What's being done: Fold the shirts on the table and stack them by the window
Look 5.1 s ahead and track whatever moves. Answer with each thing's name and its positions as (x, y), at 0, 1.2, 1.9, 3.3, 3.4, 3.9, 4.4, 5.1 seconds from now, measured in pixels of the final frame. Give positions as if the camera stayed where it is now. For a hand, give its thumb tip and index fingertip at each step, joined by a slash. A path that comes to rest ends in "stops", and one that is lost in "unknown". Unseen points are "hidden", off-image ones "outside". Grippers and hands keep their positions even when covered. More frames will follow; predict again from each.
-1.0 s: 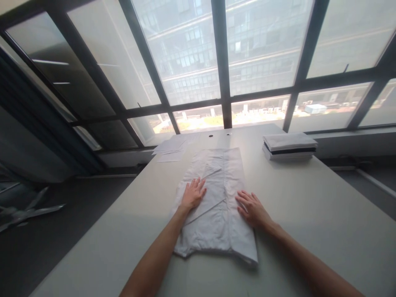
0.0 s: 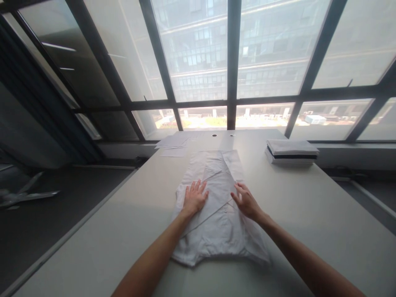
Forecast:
white long-sleeved shirt: (219, 202) (228, 201) stops
right hand: (233, 192)/(233, 185) (256, 200)/(257, 189) stops

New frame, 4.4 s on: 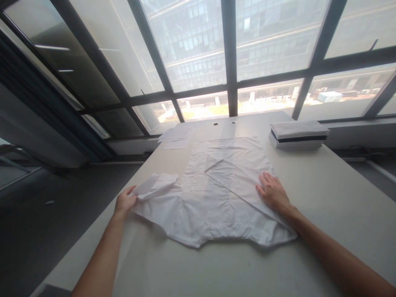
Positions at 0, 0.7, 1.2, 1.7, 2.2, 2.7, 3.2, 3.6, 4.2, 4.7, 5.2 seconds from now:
white long-sleeved shirt: (229, 188) (230, 188) (231, 188) (231, 187) (230, 187) (230, 187) (229, 187) (229, 187) (230, 188) (229, 188) (229, 198)
left hand: (136, 194)/(137, 188) (208, 177)/(210, 171) (217, 176)/(216, 163) (245, 202)/(255, 189) (227, 178)/(230, 172) (228, 180)/(232, 175) (230, 181)/(233, 178) (230, 182)/(233, 178) (229, 180)/(233, 176) (214, 220)/(209, 223) (213, 270)/(218, 263)
right hand: (259, 185)/(260, 176) (258, 186)/(260, 176) (259, 185)/(259, 175) (252, 190)/(246, 179) (310, 166)/(300, 164) (328, 178)/(327, 171) (320, 186)/(319, 178) (273, 188)/(271, 179) (264, 195)/(263, 183) (252, 222)/(255, 224) (274, 278)/(261, 273)

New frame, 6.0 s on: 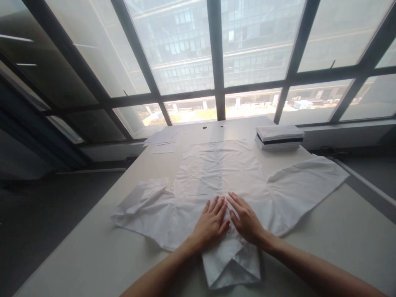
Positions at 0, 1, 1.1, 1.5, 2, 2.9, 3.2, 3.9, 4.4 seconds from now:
right hand: (231, 212)/(224, 197) (252, 188)/(235, 183) (251, 196)/(235, 191) (284, 194)/(273, 188) (277, 221)/(273, 202) (235, 204)/(232, 193) stops

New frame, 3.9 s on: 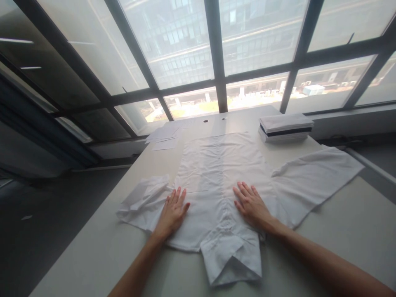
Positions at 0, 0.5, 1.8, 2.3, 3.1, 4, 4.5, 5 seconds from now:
left hand: (187, 204)/(184, 191) (220, 190)/(220, 179) unknown
right hand: (237, 202)/(233, 189) (236, 201)/(232, 188) (236, 202)/(232, 189) (236, 202)/(232, 189) (236, 202)/(232, 189) (237, 202)/(233, 189) (257, 181)/(249, 179) (274, 200)/(262, 201)

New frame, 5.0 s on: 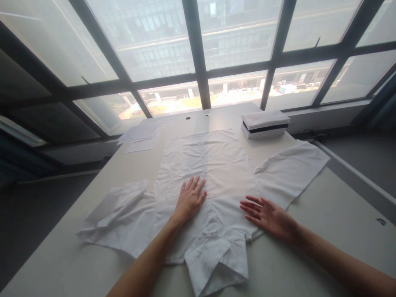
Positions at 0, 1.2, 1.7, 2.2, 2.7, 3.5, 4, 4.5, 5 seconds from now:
right hand: (259, 198)/(247, 200) (257, 224)/(248, 224) (257, 172)/(245, 174) (206, 203)/(205, 185) (231, 182)/(231, 170) (214, 188)/(212, 176) (242, 173)/(241, 162) (249, 181)/(246, 171) (231, 206)/(223, 195)

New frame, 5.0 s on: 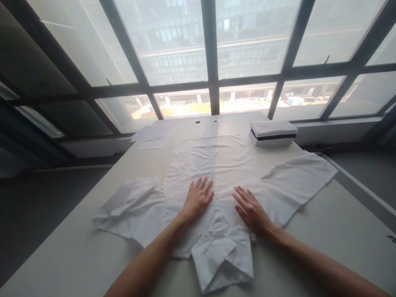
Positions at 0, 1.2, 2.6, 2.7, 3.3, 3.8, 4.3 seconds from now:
white long-sleeved shirt: (215, 190) (214, 190) (218, 198) stops
left hand: (212, 193)/(213, 181) (184, 192)/(183, 182) (217, 188)/(214, 176) stops
right hand: (237, 207)/(229, 196) (234, 190)/(233, 180) (275, 158)/(263, 155) (276, 156)/(265, 152) (262, 159)/(250, 157) (234, 185)/(223, 184) (268, 172)/(260, 167)

